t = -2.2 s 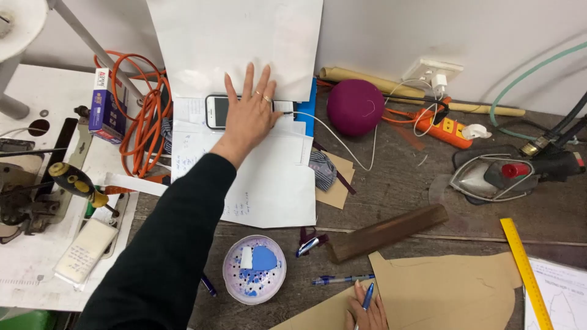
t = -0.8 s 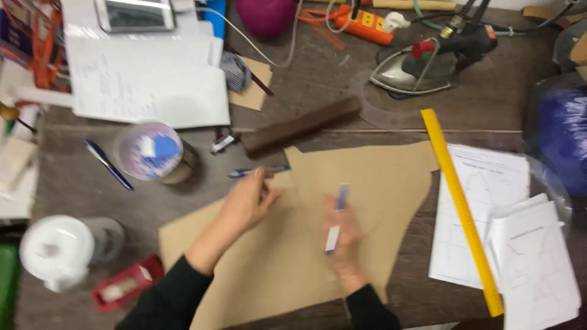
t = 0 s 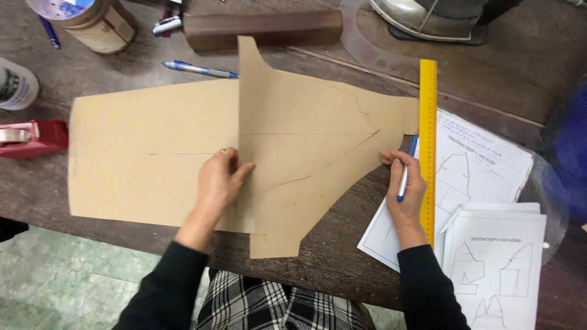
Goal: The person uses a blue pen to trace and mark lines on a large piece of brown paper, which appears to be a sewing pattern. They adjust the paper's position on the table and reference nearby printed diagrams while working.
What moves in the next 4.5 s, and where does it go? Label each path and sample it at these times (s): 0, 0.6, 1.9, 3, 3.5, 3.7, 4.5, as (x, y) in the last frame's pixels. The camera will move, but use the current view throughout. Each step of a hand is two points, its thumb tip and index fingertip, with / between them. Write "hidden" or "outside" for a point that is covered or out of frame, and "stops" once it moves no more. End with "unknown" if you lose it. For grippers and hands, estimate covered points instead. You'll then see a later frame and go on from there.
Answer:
small brown paper sleeve-cap template: (293, 134) (298, 152) (303, 154) stops
left hand: (253, 168)/(238, 166) (250, 184)/(236, 186) (257, 190)/(243, 197) stops
right hand: (398, 160)/(391, 154) (399, 171)/(391, 161) (382, 170)/(381, 163) stops

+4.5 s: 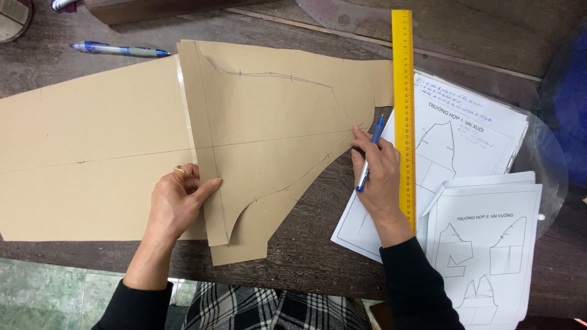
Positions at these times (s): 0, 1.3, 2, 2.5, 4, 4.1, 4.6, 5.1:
left hand: (216, 183)/(202, 192) (221, 185)/(206, 192) (221, 186)/(207, 192) (276, 178)/(289, 164) (277, 187)/(296, 156) (268, 175)/(268, 141) (224, 187)/(190, 160) (221, 186)/(199, 179)
right hand: (353, 150)/(352, 144) (314, 161)/(347, 141) stops

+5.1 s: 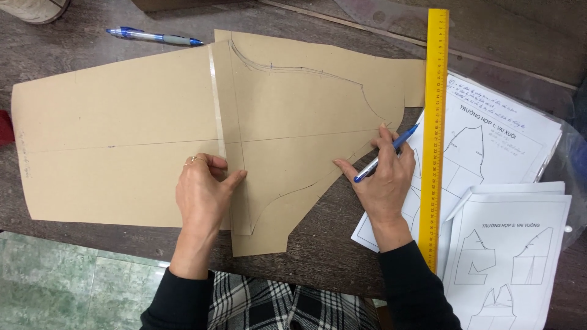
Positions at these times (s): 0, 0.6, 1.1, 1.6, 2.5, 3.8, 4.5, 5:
blue and silver ballpoint pen: (386, 153) (386, 154) (386, 154) (385, 155) (352, 193) (373, 170) (379, 159) (420, 129)
left hand: (243, 178)/(223, 170) (244, 177)/(223, 168) (297, 181)/(309, 167) (294, 183)/(353, 144) (295, 181)/(355, 145) (315, 163)/(354, 145) (320, 151)/(363, 135) (333, 142)/(369, 130)
right hand: (335, 162)/(372, 143) (336, 162)/(372, 144) (336, 162)/(372, 145) (339, 163)/(373, 144) (333, 193)/(328, 186) (353, 169)/(352, 166) (361, 156)/(360, 153) (403, 125)/(401, 124)

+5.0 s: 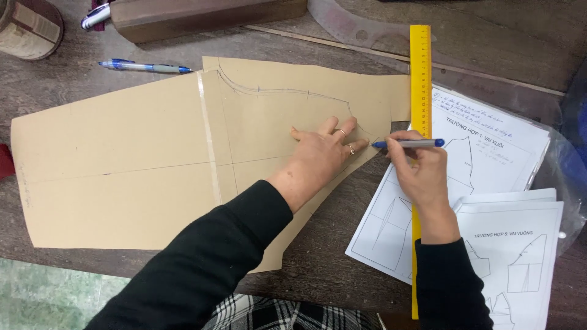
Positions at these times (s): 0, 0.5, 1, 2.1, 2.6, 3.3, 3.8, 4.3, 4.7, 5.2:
blue and silver ballpoint pen: (408, 144) (415, 142) (310, 234) (389, 192) (416, 198) (338, 195) (340, 197) stops
small brown paper sleeve-cap template: (282, 157) (282, 157) (282, 157) (234, 123) (204, 137) (283, 150) (283, 154) stops
left hand: (324, 157)/(360, 144) (329, 158)/(360, 146) (317, 161)/(360, 144) (183, 167)/(183, 173) (163, 179)/(161, 175) (241, 193)/(231, 175) (239, 215)/(226, 182) (238, 247)/(231, 227) stops
right hand: (391, 140)/(389, 139) (397, 134)/(394, 134) (305, 220)/(305, 219) (380, 184)/(373, 165) (405, 189)/(398, 176) (326, 190)/(317, 179) (328, 191)/(318, 181) stops

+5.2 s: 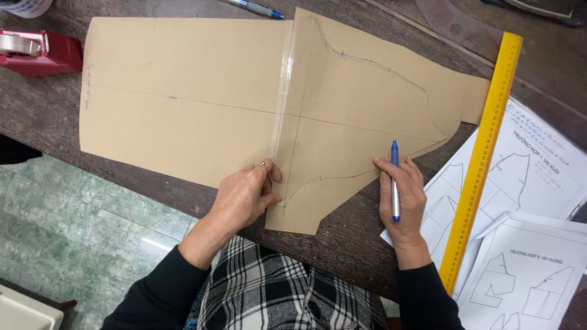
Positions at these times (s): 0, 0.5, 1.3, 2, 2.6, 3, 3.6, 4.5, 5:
blue and silver ballpoint pen: (395, 181) (396, 180) (397, 181) (397, 181) (398, 181) (398, 182) (397, 182) (482, 150) (473, 142)
left hand: (275, 203)/(276, 184) (277, 204)/(276, 194) (278, 205)/(278, 193) (277, 204)/(276, 193) (276, 203)/(276, 193) (276, 204)/(276, 193) (277, 201)/(279, 174) (275, 209)/(352, 171) (276, 210)/(351, 171)
right hand: (384, 170)/(378, 161) (385, 170)/(378, 159) (386, 170)/(379, 161) (386, 171)/(379, 161) (387, 171)/(379, 162) (387, 171)/(380, 162) (387, 171)/(379, 163) (469, 141)/(470, 134) (451, 137)/(459, 132)

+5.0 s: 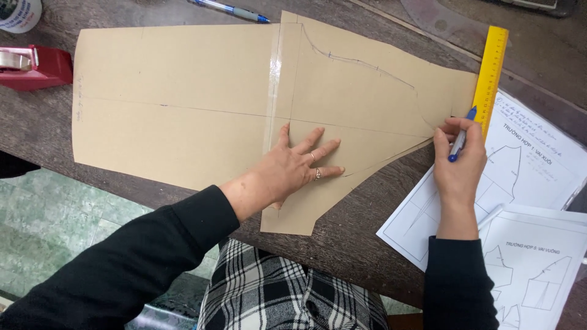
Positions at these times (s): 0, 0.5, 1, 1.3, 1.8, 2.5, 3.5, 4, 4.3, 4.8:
blue and silver ballpoint pen: (462, 135) (467, 134) (460, 136) (459, 136) (460, 136) (469, 137) (312, 214) (308, 213) (314, 211) (333, 199)
right hand: (440, 131)/(448, 125) (434, 131)/(451, 126) (431, 130)/(448, 128) (430, 131)/(447, 130) (431, 132)/(446, 131) (442, 131)/(453, 129) (297, 214)/(293, 206) (294, 213)/(290, 208) (302, 211)/(297, 206) (319, 197)/(315, 191)

